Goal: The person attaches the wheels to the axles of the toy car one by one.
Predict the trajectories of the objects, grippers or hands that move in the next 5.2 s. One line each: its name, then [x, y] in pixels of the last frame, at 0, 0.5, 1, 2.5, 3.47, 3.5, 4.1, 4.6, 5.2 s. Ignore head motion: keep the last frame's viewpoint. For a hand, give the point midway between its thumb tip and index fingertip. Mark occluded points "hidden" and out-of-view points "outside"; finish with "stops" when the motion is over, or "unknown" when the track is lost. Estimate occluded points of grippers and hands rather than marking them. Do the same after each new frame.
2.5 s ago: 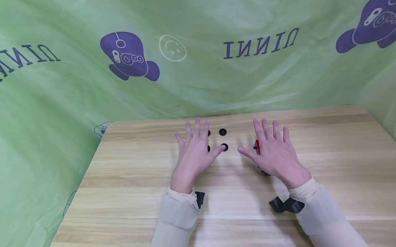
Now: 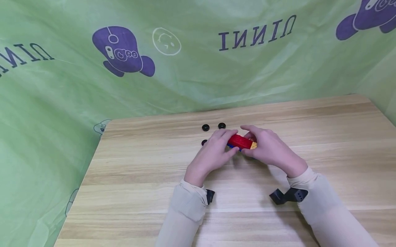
red, yellow and blue toy car: [243, 143] [241, 143] [240, 143] [245, 141] [247, 129] [247, 129] [247, 125] stops
black toy wheel: hidden hidden hidden [225, 155] [230, 134] [230, 134] [235, 130] stops
left hand: [238, 140] [238, 140] [237, 139] [225, 157] [230, 136] [230, 136] [236, 132] [237, 133] [240, 133]
right hand: [243, 139] [240, 138] [238, 140] [245, 135] [250, 122] stops

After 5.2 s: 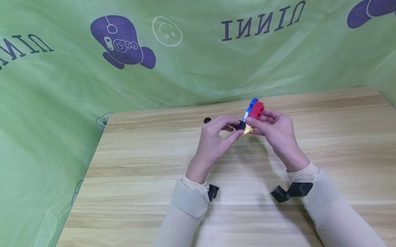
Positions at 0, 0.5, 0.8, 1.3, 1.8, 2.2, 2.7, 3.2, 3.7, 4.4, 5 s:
left hand: [243, 128] [243, 127] [244, 127] [246, 127] [247, 128] [247, 129] [247, 128] [246, 127] [246, 128] [217, 124] [208, 138]
right hand: [254, 116] [252, 115] [251, 114] [250, 114] [251, 115] [252, 115] [253, 114] [257, 106] [258, 107] [256, 109] [254, 110]

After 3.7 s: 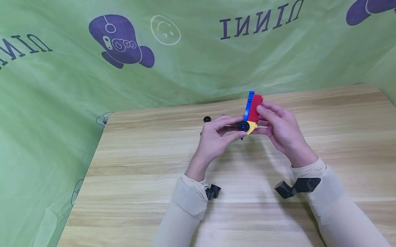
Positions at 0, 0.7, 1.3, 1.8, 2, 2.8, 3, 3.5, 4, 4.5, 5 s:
red, yellow and blue toy car: [252, 114] [250, 116] [248, 118] [246, 120] [244, 122] [241, 126] [240, 128] [239, 130] stops
black toy wheel: [244, 126] [242, 127] [239, 130] [238, 132] [237, 135] [234, 140] [234, 142] [234, 145] stops
black toy wheel: [203, 134] [204, 135] [204, 136] [213, 131] [214, 126] [225, 121] [226, 120] [229, 121] stops
left hand: [244, 127] [216, 123] [207, 137] [214, 133] [215, 128] [225, 121] [227, 120] [230, 119] stops
right hand: [256, 106] [255, 107] [252, 109] [249, 112] [247, 113] [243, 117] [242, 118] [242, 120] stops

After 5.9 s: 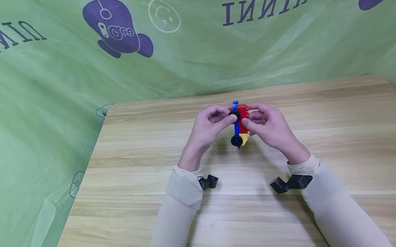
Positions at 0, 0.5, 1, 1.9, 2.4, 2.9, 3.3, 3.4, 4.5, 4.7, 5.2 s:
red, yellow and blue toy car: [241, 125] [239, 126] [239, 127] [232, 112] [244, 117] [244, 109] [244, 107] [244, 106] [241, 110] stops
black toy wheel: [236, 141] [235, 143] [235, 144] [235, 129] [235, 117] [235, 106] [234, 97] [234, 96] [231, 99] stops
black toy wheel: [235, 116] [234, 118] [232, 119] [226, 112] [238, 126] [233, 123] [233, 121] [233, 121] [232, 124] stops
black toy wheel: [208, 111] [208, 111] [208, 111] [208, 111] [208, 111] [208, 111] [208, 111] [208, 111] [208, 116] [208, 125] [210, 134]
left hand: [234, 116] [235, 112] [234, 112] [226, 105] [245, 122] [244, 120] [221, 106] [217, 109] [216, 121] [214, 124] [210, 135]
right hand: [243, 115] [241, 117] [241, 118] [247, 108] [245, 111] [246, 105] [248, 104] [248, 105] [244, 108] stops

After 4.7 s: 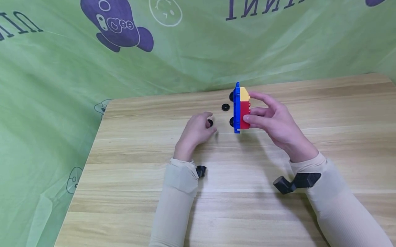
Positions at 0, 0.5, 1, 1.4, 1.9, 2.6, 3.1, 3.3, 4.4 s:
black toy wheel: [209, 123] [210, 132] [212, 120] [220, 116] [225, 111] [237, 118] stops
left hand: [214, 122] [210, 133] [215, 122] [222, 119] [227, 111] [238, 118] [241, 119] [241, 118] [239, 111]

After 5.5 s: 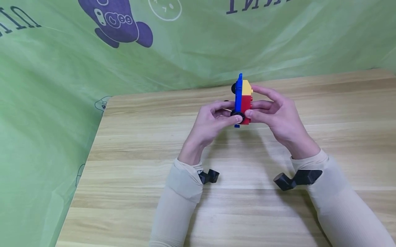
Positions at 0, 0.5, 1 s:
left hand: [239, 111] [239, 110] [222, 103]

